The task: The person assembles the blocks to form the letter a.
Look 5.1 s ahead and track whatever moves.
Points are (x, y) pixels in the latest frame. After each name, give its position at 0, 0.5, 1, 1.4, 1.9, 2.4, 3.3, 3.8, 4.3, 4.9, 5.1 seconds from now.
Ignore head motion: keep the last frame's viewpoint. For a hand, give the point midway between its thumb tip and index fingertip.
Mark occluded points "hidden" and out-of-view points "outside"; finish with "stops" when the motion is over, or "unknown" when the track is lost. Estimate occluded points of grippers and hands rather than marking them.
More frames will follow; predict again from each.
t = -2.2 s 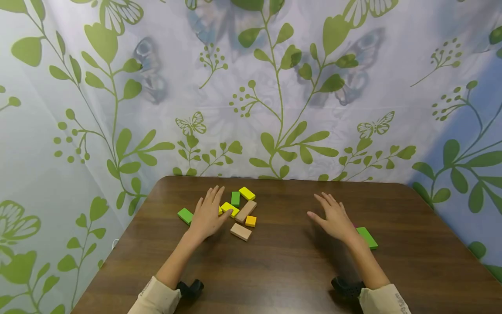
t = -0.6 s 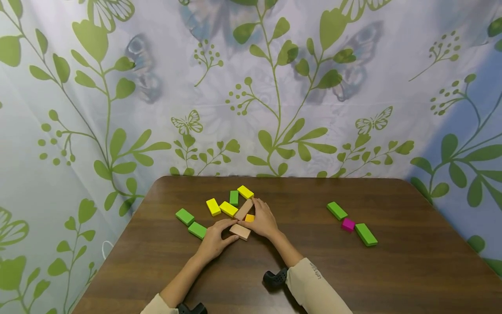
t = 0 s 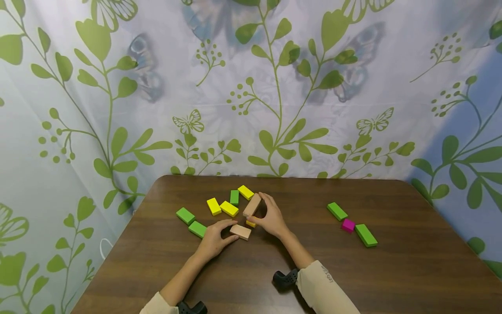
long plain wooden block: (252, 206) (281, 204) (289, 209) stops
short plain wooden block: (241, 231) (241, 231) (241, 231) (241, 231) (242, 231) (242, 230) (242, 231) (241, 230) (246, 234) (249, 235) (253, 235)
small orange cube: (250, 223) (250, 223) (250, 223) (250, 223) (250, 223) (250, 223) (256, 224) (282, 228) (294, 229) (293, 226) (292, 225)
right hand: (257, 205) (285, 204) (293, 209) (295, 208) (287, 206) (257, 218) (257, 226) (283, 230) (297, 231) (298, 228) (298, 227)

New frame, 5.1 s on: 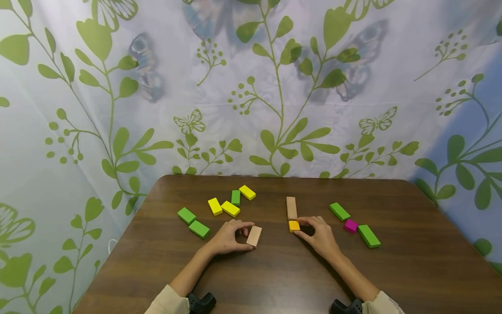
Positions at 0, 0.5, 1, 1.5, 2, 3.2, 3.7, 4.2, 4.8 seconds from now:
short plain wooden block: (254, 236) (255, 237) (271, 240) (290, 240) (292, 239) stops
left hand: (257, 238) (256, 236) (272, 240) (291, 241) (292, 240) stops

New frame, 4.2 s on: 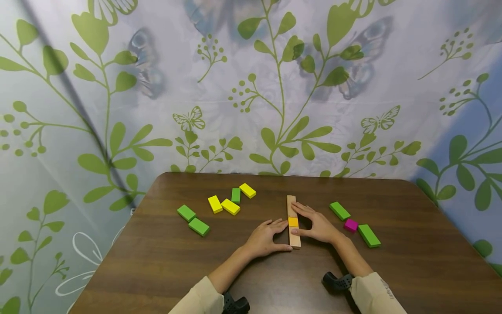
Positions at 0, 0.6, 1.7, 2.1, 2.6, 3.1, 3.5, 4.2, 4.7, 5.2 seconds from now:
yellow rectangular block: (248, 190) (248, 190) (249, 191) (254, 188) (268, 201) (266, 202) (270, 204) (277, 197) stops

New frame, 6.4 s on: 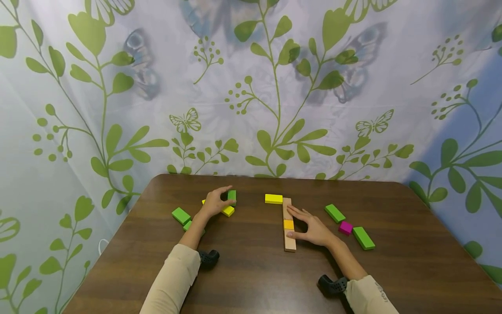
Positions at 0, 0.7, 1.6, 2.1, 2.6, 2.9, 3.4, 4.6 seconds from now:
green rectangular block: (231, 196) (248, 201) (247, 210) (247, 206) (248, 206) (249, 205) (254, 203) (256, 200)
left hand: (236, 194) (252, 200) (252, 208) (253, 207) (249, 205) (250, 206) (255, 202) (257, 199)

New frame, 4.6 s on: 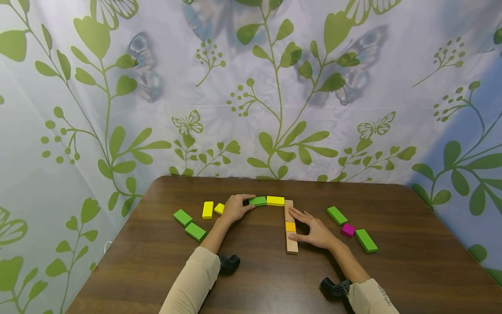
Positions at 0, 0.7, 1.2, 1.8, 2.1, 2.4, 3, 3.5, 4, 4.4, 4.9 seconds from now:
yellow rectangular block: (220, 208) (220, 208) (220, 208) (220, 208) (220, 208) (224, 210) (228, 210) (242, 212) (264, 220) (275, 226) (276, 226)
left hand: (259, 201) (259, 200) (259, 200) (250, 191) (234, 193) (227, 205) (227, 210) (242, 212) (263, 220) (274, 226) (275, 225)

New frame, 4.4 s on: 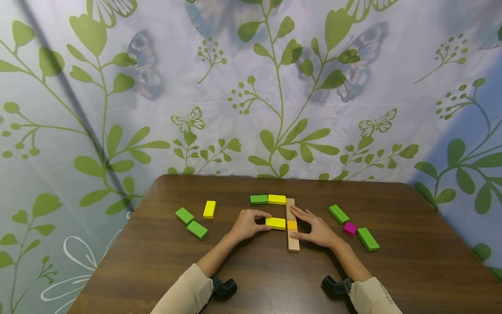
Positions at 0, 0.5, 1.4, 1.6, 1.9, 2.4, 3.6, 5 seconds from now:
yellow rectangular block: (209, 209) (209, 209) (209, 209) (209, 209) (209, 209) (210, 204) (231, 208) (256, 220)
left hand: (275, 223) (276, 222) (273, 222) (266, 219) (250, 208) (219, 202) (236, 210) (256, 223)

